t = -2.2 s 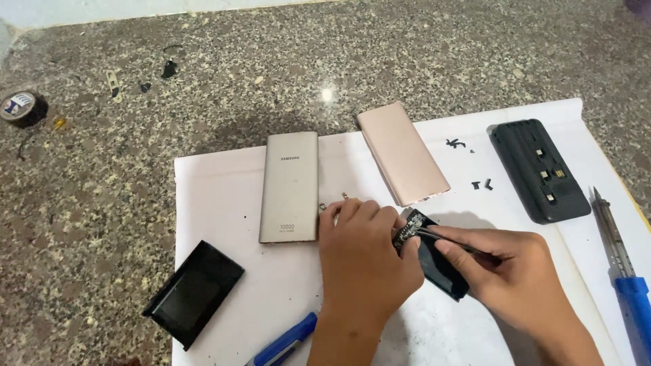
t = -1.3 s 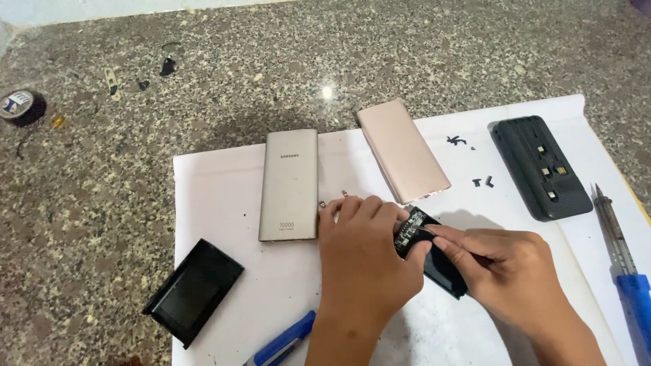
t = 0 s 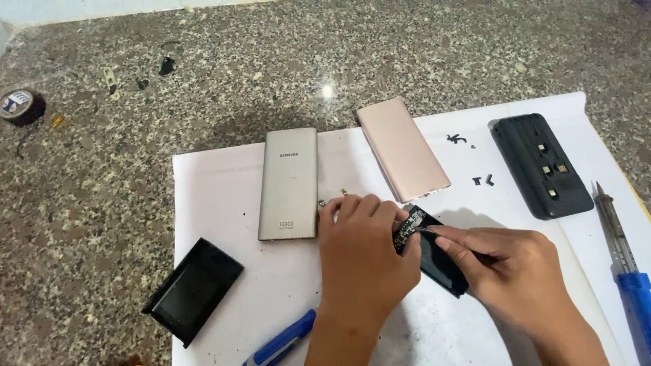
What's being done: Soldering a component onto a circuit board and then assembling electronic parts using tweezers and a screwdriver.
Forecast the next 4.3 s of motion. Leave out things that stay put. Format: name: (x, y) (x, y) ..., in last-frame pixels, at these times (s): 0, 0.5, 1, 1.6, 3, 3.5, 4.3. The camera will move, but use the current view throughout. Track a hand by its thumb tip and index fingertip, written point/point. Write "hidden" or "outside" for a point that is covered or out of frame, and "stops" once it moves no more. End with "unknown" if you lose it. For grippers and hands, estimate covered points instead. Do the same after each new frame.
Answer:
right hand: (449, 245)/(434, 234) (444, 235)/(439, 231) (441, 238)/(442, 249) (443, 233)/(444, 239) (445, 232)/(443, 239) (433, 247)/(429, 244) (435, 246)/(430, 250)

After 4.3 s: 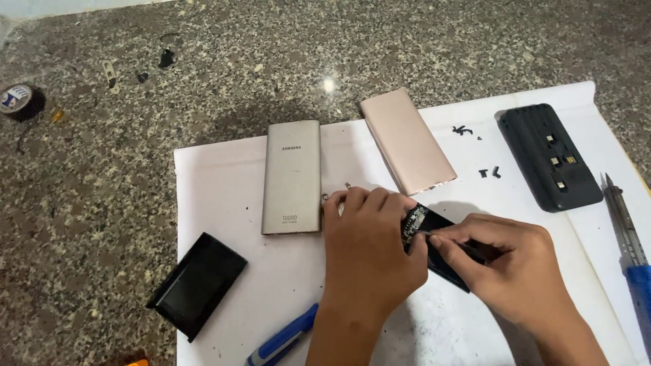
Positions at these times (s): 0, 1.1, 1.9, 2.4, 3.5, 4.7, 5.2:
metal tweezers: (460, 245) (462, 235) (458, 245) (459, 242) (452, 247) (466, 194) (527, 148)
black power bank case with circuit board: (438, 247) (439, 250) (438, 249) (436, 250) (426, 254) stops
left hand: (419, 234)/(410, 210) (418, 233)/(409, 217) (415, 232)/(413, 214) (414, 231)/(417, 207) (407, 230)/(417, 199) stops
right hand: (440, 239)/(435, 244) (445, 229)/(453, 239) (431, 237)/(442, 247) (434, 236)/(435, 239) (427, 237)/(420, 235) (465, 199)/(462, 189) (511, 144)/(515, 172)

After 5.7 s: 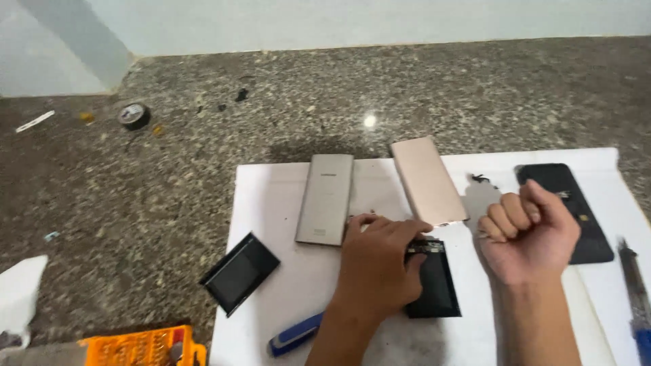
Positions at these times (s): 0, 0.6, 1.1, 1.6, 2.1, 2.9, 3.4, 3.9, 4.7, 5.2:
metal tweezers: (531, 203) (525, 192) (531, 195) (499, 207) (510, 207) (540, 196) (560, 189) (561, 187) (468, 184) (411, 206)
black plastic cover: (240, 273) (240, 273) (262, 276) (446, 250) (463, 256) (510, 219) (493, 215) stops
left hand: (417, 260)/(428, 230) (336, 225)/(324, 194) (286, 291)/(249, 243) (439, 234)/(425, 207) (432, 257)/(425, 225) (390, 261)/(370, 214) (398, 269)/(380, 226) (430, 362)/(417, 348) (329, 195)/(323, 182) (336, 195)/(334, 188)
right hand: (529, 185)/(537, 220) (522, 184)/(532, 217) (524, 182)/(537, 218) (468, 223)/(448, 201) (473, 222)/(460, 207) (510, 183)/(519, 175) (550, 175)/(554, 163) (558, 177)/(562, 154) (460, 181)/(461, 178) (405, 209)/(401, 208)

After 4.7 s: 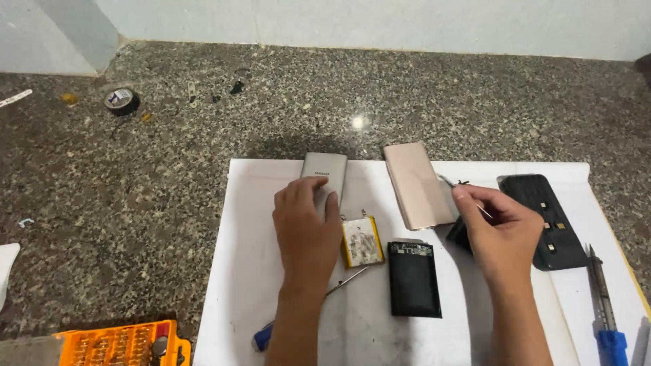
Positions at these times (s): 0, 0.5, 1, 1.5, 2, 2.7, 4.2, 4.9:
metal tweezers: (466, 196) (410, 213) (404, 219) (406, 218) (405, 217) (401, 222) (420, 206) (433, 213)
silver battery cell with yellow edges: (362, 242) (362, 242) (362, 242) (362, 242) (362, 242) (365, 256) (378, 222) (380, 224)
left hand: (331, 197)/(327, 184) (338, 198)/(335, 191) (338, 198)/(337, 193) (338, 198)/(337, 192) (338, 198)/(339, 194) (339, 198)/(339, 193) (389, 211)/(375, 202) (389, 228)/(376, 207)
right hand: (458, 192)/(459, 190) (404, 216)/(400, 215) (395, 220)/(393, 223) (395, 221)/(393, 222) (396, 217)/(393, 221) (393, 224)/(390, 227) (407, 210)/(408, 214) (426, 218)/(423, 221)

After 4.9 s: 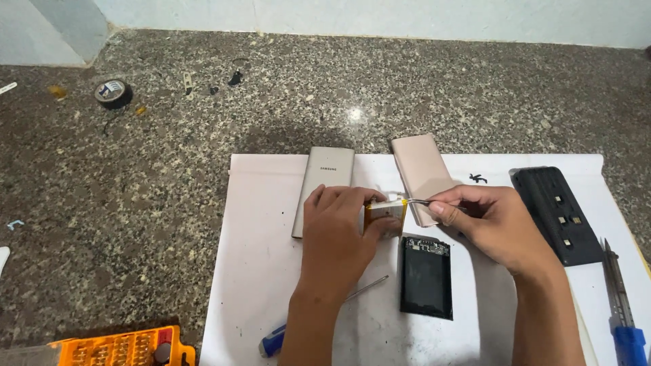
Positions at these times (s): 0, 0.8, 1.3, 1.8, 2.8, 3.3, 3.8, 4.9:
metal tweezers: (439, 204) (489, 190) (485, 183) stops
silver battery cell with yellow edges: (384, 218) (417, 242) (439, 276) (438, 277) (426, 281) (423, 290) stops
left hand: (394, 222)/(381, 200) (429, 248)/(420, 214) (441, 282)/(447, 252) (439, 280)/(444, 252) (429, 304)/(431, 250) (412, 337)/(434, 266) (412, 325)/(435, 270) (404, 259)/(410, 238)
right hand: (432, 210)/(429, 213) (477, 188)/(474, 192) (483, 183)/(478, 191) (480, 185)/(476, 192) stops

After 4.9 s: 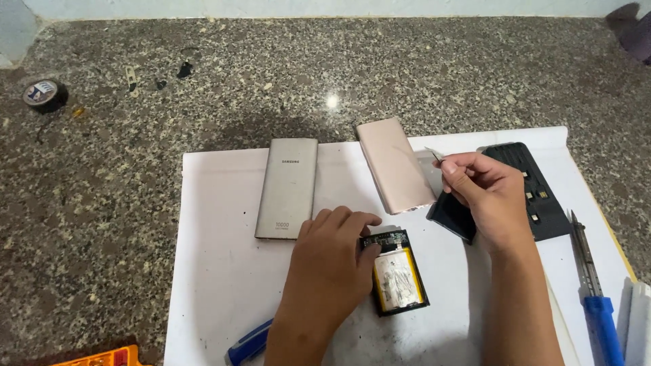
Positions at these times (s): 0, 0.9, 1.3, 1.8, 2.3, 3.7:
metal tweezers: (448, 164) (447, 164) (447, 163) (445, 164) (445, 164) (437, 172)
left hand: (373, 248)/(378, 226) (388, 232)/(374, 238) (394, 239)/(382, 235) (396, 239)/(389, 236) (386, 235)/(388, 232) (355, 240)/(374, 220)
right hand: (445, 165)/(440, 173) (444, 166)/(439, 173) (443, 165)/(439, 170) (443, 165)/(439, 172) (443, 166)/(439, 171) (436, 176)/(437, 174)

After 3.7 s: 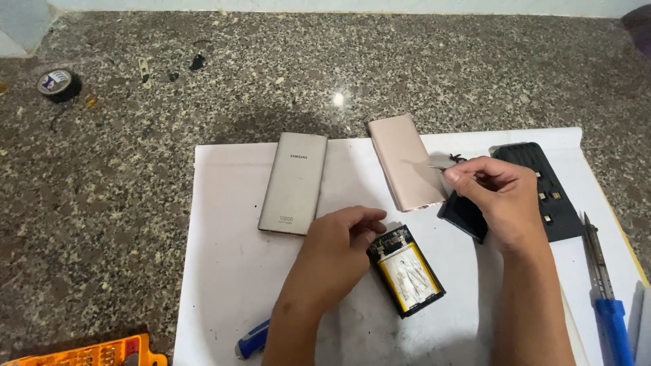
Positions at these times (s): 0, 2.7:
metal tweezers: (450, 171) (446, 215)
left hand: (366, 237)/(385, 218) outside
right hand: (449, 175)/(450, 173) (439, 220)/(450, 229)

